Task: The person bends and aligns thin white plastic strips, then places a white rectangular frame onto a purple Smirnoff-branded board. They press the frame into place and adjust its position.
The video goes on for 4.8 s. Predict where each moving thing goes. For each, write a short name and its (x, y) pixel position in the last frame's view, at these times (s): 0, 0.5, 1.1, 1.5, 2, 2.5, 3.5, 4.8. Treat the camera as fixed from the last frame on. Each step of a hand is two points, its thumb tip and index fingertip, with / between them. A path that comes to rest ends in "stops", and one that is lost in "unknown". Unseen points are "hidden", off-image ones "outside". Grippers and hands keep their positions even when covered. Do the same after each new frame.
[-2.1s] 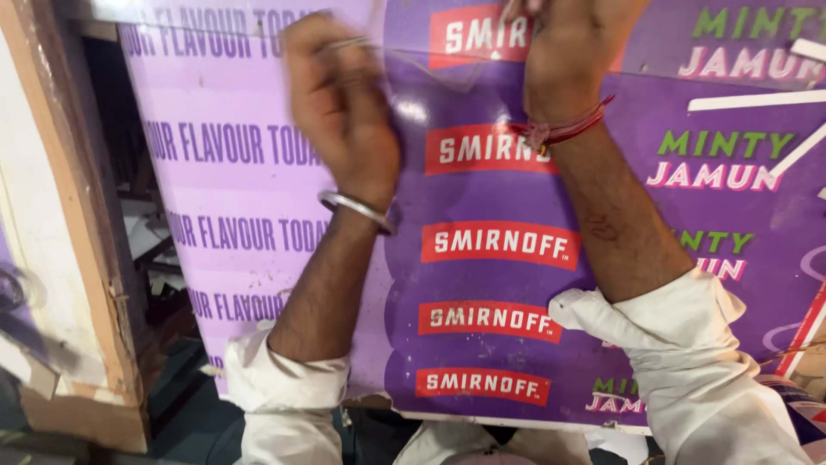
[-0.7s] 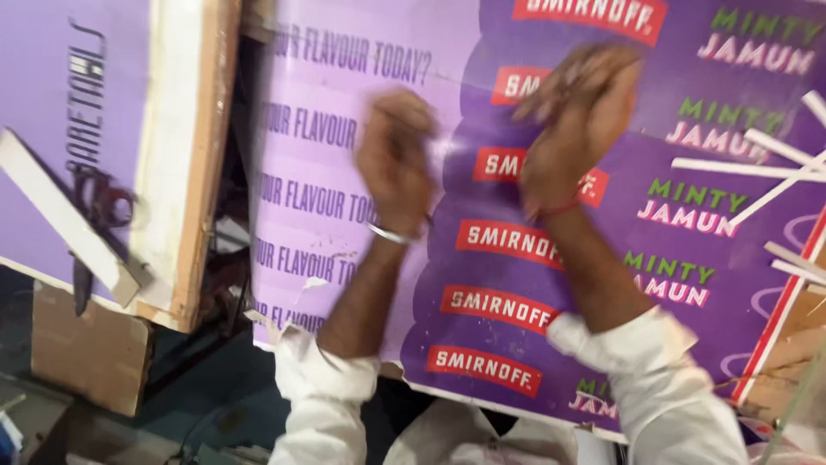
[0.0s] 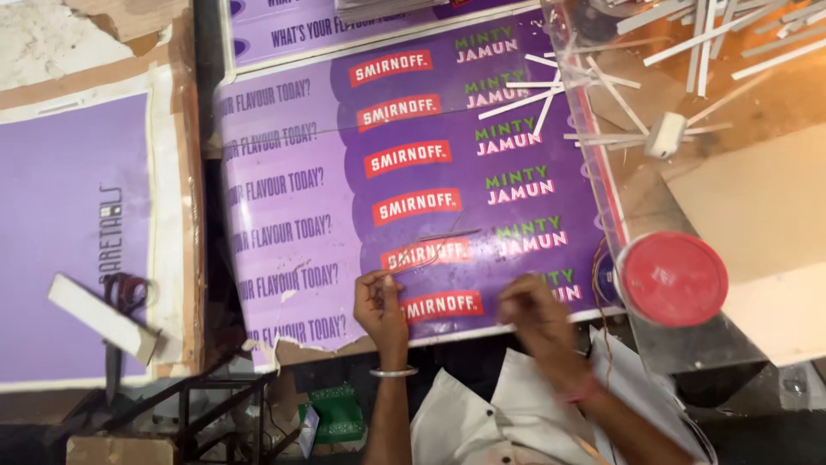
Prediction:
thin white plastic strip frame: (436, 252) (463, 286) (467, 297) (480, 292) (500, 313) (453, 323) (460, 328) (435, 350)
small white block: (665, 134) (718, 233) (376, 388) (196, 104) hidden hidden hidden hidden
left hand: (390, 279)/(389, 276) (424, 304)/(422, 302) (437, 328)/(425, 314) (445, 323)/(433, 321) (456, 336)/(450, 325) (407, 317)/(408, 317) (433, 327)/(432, 322) (386, 361)/(388, 363)
right hand: (506, 309)/(505, 302) (686, 228)/(708, 212) (388, 388)/(364, 378) (296, 327)/(278, 295) (391, 388)/(382, 367) (475, 338)/(482, 315) (494, 329)/(496, 332) (479, 363)/(475, 367)

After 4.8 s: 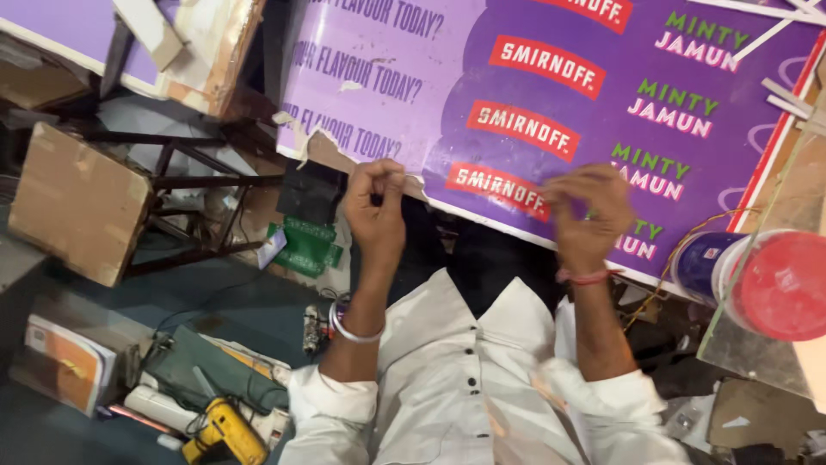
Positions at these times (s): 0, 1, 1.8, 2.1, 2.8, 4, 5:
thin white plastic strip frame: (475, 185) (453, 204) (455, 239) (455, 248) (464, 238) (472, 220) (462, 191)
left hand: (414, 191)/(416, 194) (398, 204)/(399, 208) (400, 213)/(396, 216) (420, 208)/(421, 210) (423, 200)/(418, 201) (416, 196)/(414, 194) (398, 176)/(395, 169)
right hand: (525, 207)/(522, 208) (509, 205)/(504, 210) (494, 203)/(495, 210) (506, 222)/(510, 226) (517, 216)/(516, 220) (522, 214)/(533, 215) (522, 208)/(533, 205)

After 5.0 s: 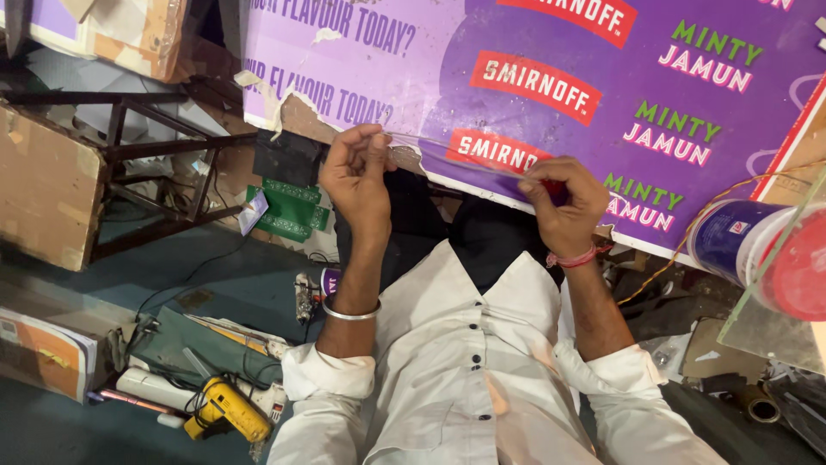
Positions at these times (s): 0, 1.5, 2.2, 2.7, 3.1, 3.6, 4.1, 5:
thin white plastic strip frame: (458, 155) (460, 155) (459, 155) (456, 155) (456, 161) (451, 158) (471, 172) (479, 212)
left hand: (384, 137)/(379, 128) (381, 154)/(381, 148) (376, 156)/(373, 152) (375, 157)/(373, 155) (374, 159)/(372, 156) (372, 161)/(370, 157) (433, 170)/(431, 165) (433, 178)/(438, 179)
right hand: (527, 175)/(539, 172) (533, 164)/(545, 160) (527, 173)/(538, 165) (523, 169)/(535, 161) (525, 166)/(540, 161) (513, 158)/(526, 156) (501, 170)/(513, 165) (529, 184)/(528, 189)

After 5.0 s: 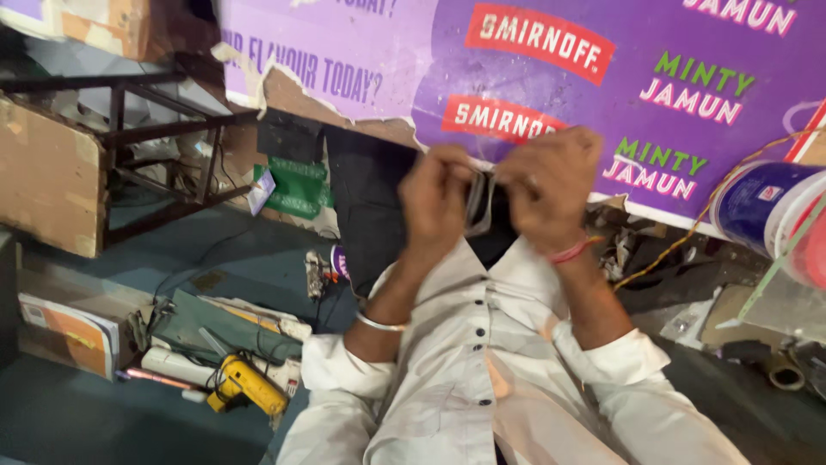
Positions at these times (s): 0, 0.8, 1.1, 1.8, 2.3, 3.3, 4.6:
thin white plastic strip frame: (479, 196) (489, 160) (481, 171) (472, 154) (458, 187) (462, 215) (442, 207)
left hand: (429, 162)/(435, 162) (416, 173)/(424, 178) (414, 165)/(418, 169) (399, 167)/(406, 169) (399, 168)/(404, 167) (407, 166)/(408, 169) (404, 159)/(404, 163)
right hand: (533, 163)/(532, 169) (545, 150)/(546, 153) (546, 162)/(546, 169) (539, 149)/(546, 156) (523, 163)/(531, 166) (519, 158)/(513, 168) (501, 168)/(502, 175)

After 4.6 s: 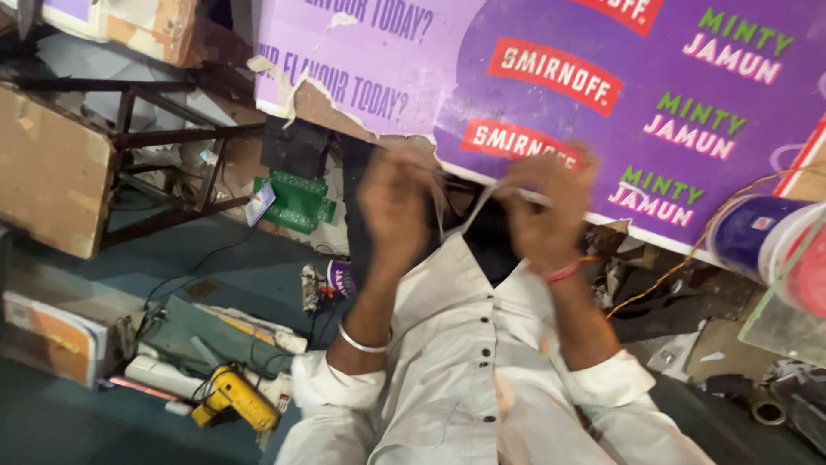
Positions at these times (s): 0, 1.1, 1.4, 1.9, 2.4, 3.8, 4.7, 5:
thin white plastic strip frame: (462, 207) (464, 143) (494, 163) (781, 78) (759, 83) (768, 103) stops
left hand: (418, 161)/(418, 165) (387, 148)/(390, 150) (441, 186)/(427, 170) (457, 208)/(455, 192) (470, 208)/(469, 194) (545, 254)/(544, 229) (456, 185)/(449, 179) (450, 181)/(434, 168)
right hand: (513, 174)/(515, 180) (554, 157)/(567, 157) (595, 146)/(605, 146) (770, 121)/(773, 128) (762, 134)/(775, 140) (543, 157)/(533, 142) (535, 153)/(522, 142) (531, 153)/(521, 144)

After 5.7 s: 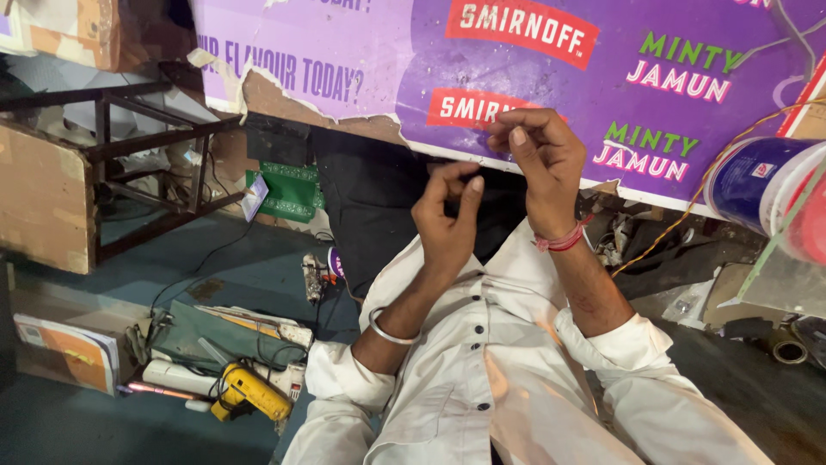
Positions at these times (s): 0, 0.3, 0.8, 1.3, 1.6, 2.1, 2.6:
left hand: (479, 179)/(473, 166) (464, 167)/(457, 150) (455, 167)/(452, 153) (457, 167)/(453, 152) (458, 167)/(456, 152) (449, 167)/(444, 149) (438, 162)/(420, 144)
right hand: (517, 130)/(506, 121) (505, 140)/(504, 127) (473, 164)/(479, 154) (473, 159)/(484, 153) (494, 145)/(507, 150) (474, 156)/(479, 145) (460, 173)/(467, 147)

